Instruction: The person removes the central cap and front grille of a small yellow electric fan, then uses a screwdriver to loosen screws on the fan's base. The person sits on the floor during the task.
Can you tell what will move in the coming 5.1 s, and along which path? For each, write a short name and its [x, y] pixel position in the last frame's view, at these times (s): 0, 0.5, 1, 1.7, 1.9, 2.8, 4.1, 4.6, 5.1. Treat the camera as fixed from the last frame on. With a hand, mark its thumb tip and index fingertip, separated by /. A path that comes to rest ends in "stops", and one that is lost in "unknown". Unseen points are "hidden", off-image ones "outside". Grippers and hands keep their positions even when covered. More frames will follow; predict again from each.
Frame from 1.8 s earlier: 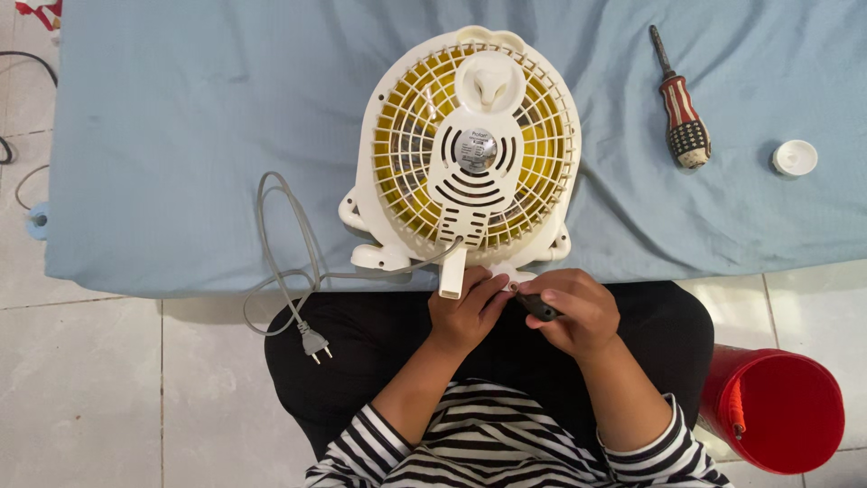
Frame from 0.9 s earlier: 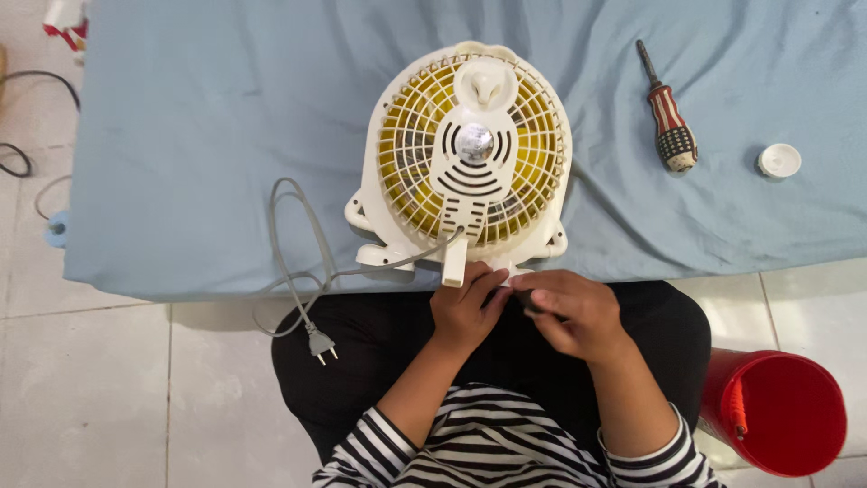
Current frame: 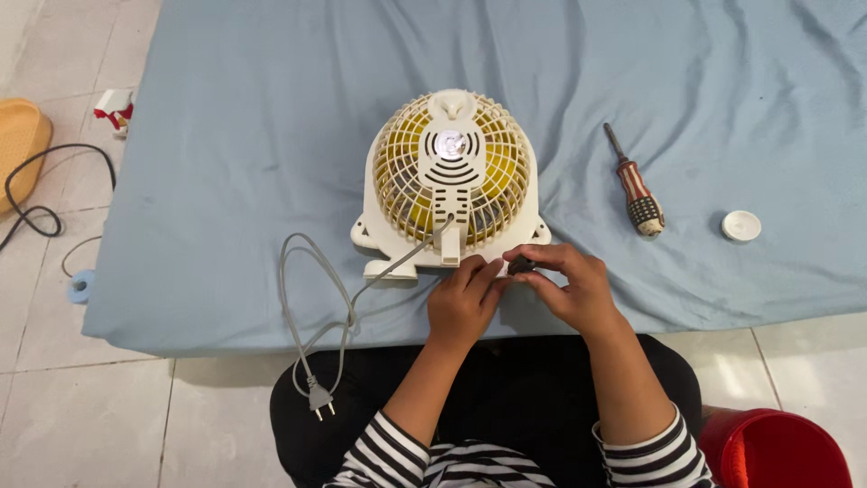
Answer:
left hand: [504, 282]/[498, 263] [505, 280]/[498, 261] [505, 281]/[500, 259] [514, 286]/[511, 240] [522, 278]/[531, 244] [522, 270]/[511, 250] [516, 266]/[513, 248] [505, 267]/[513, 243] [518, 269]/[514, 247]

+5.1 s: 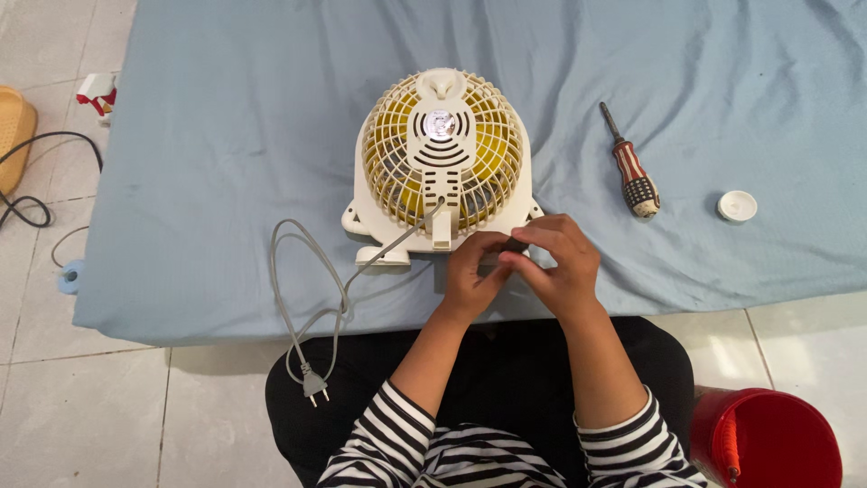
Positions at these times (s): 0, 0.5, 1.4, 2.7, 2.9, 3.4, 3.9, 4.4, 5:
right hand: [500, 255]/[521, 231] [489, 267]/[517, 238] [509, 260]/[505, 240] [491, 255]/[519, 234] [507, 260]/[515, 243] [508, 262]/[519, 239] [509, 257]/[511, 239] [511, 259]/[513, 241] [511, 264]/[518, 244]

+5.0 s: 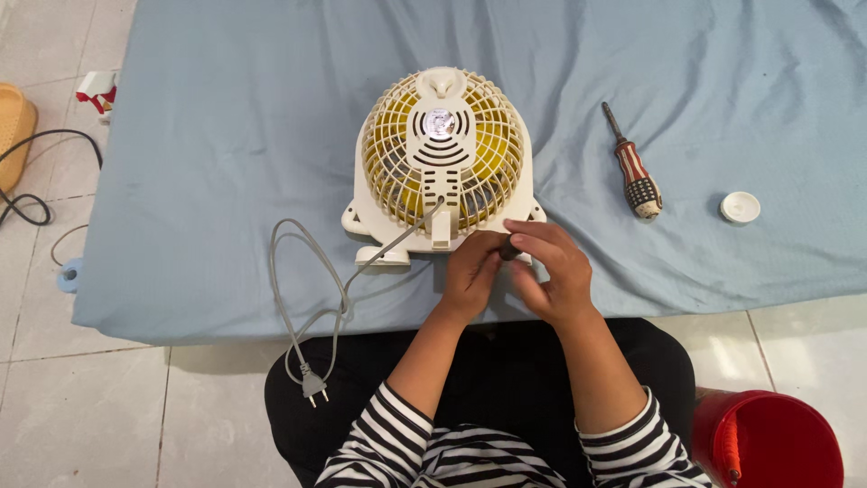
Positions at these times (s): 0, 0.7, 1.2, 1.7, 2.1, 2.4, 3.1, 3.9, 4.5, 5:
left hand: [500, 253]/[508, 241] [506, 260]/[503, 236] [488, 266]/[498, 232] stops
right hand: [513, 262]/[520, 241] [511, 257]/[521, 233] [496, 263]/[512, 240] [517, 253]/[528, 238] [527, 253]/[541, 237] [525, 251]/[534, 233] [517, 261]/[521, 238] stops

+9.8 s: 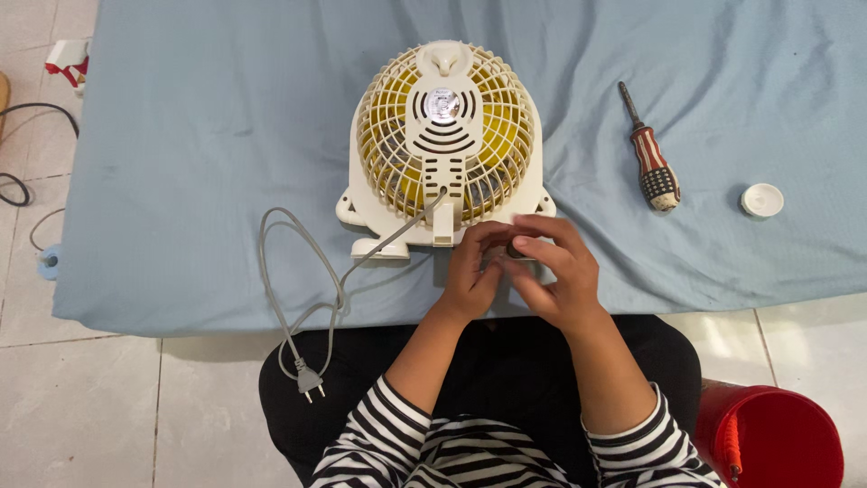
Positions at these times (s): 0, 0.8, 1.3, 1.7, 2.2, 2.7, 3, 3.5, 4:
black-handled screwdriver: [516, 249] [540, 243] [591, 223] [533, 236] [515, 243] stops
left hand: [500, 259]/[505, 227] [505, 263]/[513, 233] [501, 263]/[496, 240] stops
right hand: [511, 260]/[522, 239] [537, 249]/[554, 240] [598, 227]/[641, 196] [532, 243]/[557, 217] [513, 252]/[523, 230] [504, 257]/[525, 232] [509, 255]/[534, 229] [518, 249]/[533, 221] [522, 257]/[536, 229]

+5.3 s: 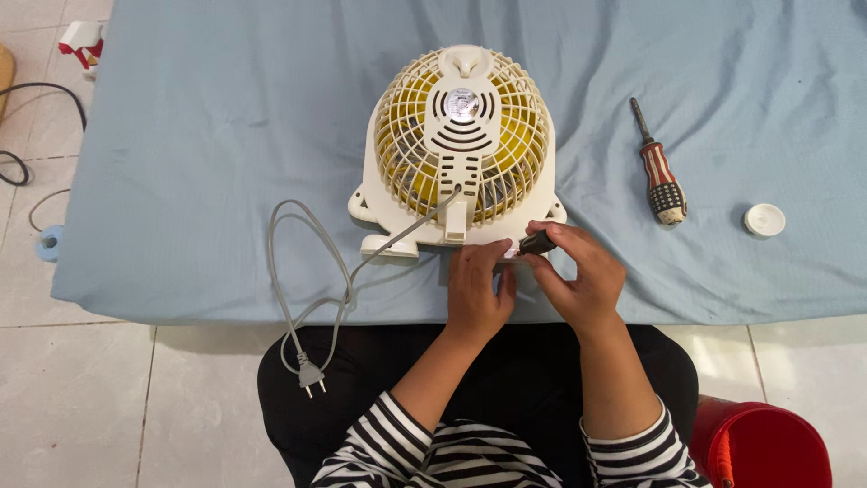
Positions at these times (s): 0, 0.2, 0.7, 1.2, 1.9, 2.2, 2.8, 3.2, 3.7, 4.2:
small white and yellow electric fan: [459, 149] [459, 149] [459, 151] [455, 156] [474, 161] stops
black-handled screwdriver: [534, 244] [535, 244] [580, 248] [544, 247] [633, 225] [551, 271] [517, 270] [499, 275] [497, 279] [494, 281]
left hand: [508, 269]/[505, 243] [508, 269]/[505, 243] [509, 268]/[505, 244] [493, 269]/[479, 250] [454, 282]/[438, 259] [476, 287]/[464, 270] [486, 291]/[477, 275] stops
right hand: [524, 254]/[549, 223] [525, 254]/[552, 223] [582, 258]/[626, 230] [523, 272]/[530, 229] [609, 226]/[625, 197] [549, 282]/[580, 252] [510, 283]/[535, 251] [490, 285]/[499, 257] [485, 293]/[498, 265] [485, 292]/[498, 267]

